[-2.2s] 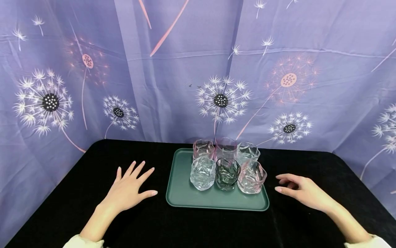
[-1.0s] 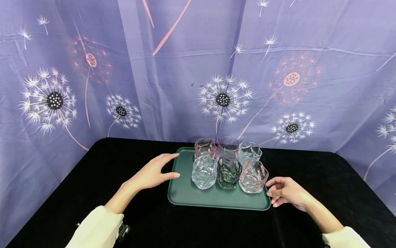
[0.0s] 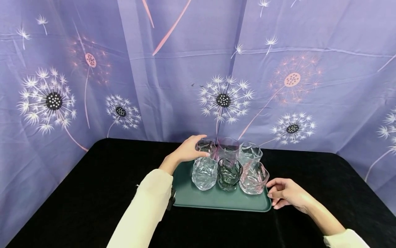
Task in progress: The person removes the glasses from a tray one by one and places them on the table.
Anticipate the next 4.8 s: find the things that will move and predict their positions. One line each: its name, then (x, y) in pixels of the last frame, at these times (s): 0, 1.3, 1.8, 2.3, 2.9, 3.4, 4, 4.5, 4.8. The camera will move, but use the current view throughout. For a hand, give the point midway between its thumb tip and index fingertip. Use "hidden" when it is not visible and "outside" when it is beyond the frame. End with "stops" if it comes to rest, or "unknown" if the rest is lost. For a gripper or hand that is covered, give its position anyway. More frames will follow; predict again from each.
pink faceted glass: (207, 148) (205, 149) (200, 150) (191, 146) (165, 141) (140, 143) (132, 148) stops
left hand: (210, 145) (208, 145) (203, 146) (195, 140) (168, 135) (142, 137) (132, 142) stops

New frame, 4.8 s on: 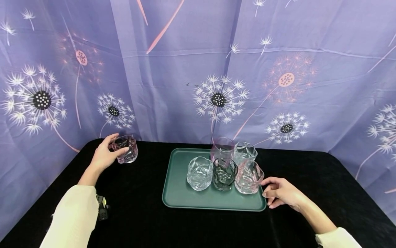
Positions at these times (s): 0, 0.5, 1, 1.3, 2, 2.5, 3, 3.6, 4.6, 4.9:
clear faceted glass: (200, 174) (200, 174) (200, 174) (200, 174) (200, 174) (200, 173) (200, 174) (198, 175) (189, 164) (178, 155)
left hand: (124, 140) (126, 136) (155, 142) (174, 151) (202, 168) (208, 168) (207, 168) (204, 168) (194, 159) (183, 149)

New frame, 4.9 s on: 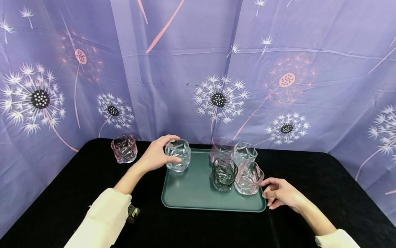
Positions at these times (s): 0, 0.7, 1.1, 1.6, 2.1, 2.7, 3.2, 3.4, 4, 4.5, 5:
clear faceted glass: (178, 155) (152, 149) (149, 148) stops
left hand: (182, 150) (156, 142) (152, 142) (152, 142) (151, 142) (152, 142) (154, 142) (155, 141) (162, 140) (173, 141) (187, 145)

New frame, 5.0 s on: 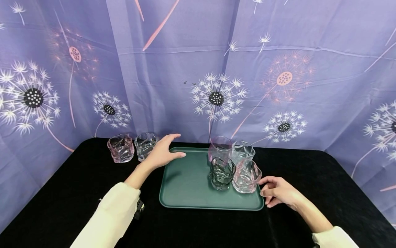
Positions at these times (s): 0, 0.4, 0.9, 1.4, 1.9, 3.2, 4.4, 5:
purple faceted glass: (220, 148) (220, 148) (220, 148) (220, 148) (221, 149) (217, 148) (174, 160) (131, 166)
left hand: (184, 144) (194, 147) (207, 146) (220, 145) (226, 143) (222, 144) (178, 151) (135, 156)

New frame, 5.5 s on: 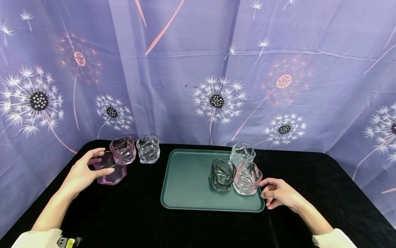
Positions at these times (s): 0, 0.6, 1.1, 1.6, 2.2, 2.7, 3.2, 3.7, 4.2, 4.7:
left hand: (111, 158) (110, 157) (109, 157) (108, 153) (109, 147) (120, 146) (140, 149) (161, 153) (185, 159) (205, 166)

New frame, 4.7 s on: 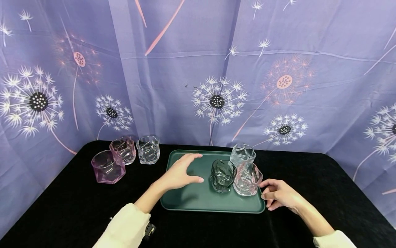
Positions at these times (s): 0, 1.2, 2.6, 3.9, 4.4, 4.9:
dark green faceted glass: (223, 176) (224, 176) (212, 176) (160, 164) (146, 166) (140, 168)
left hand: (205, 167) (228, 168) (215, 171) (163, 159) (147, 162) (142, 163)

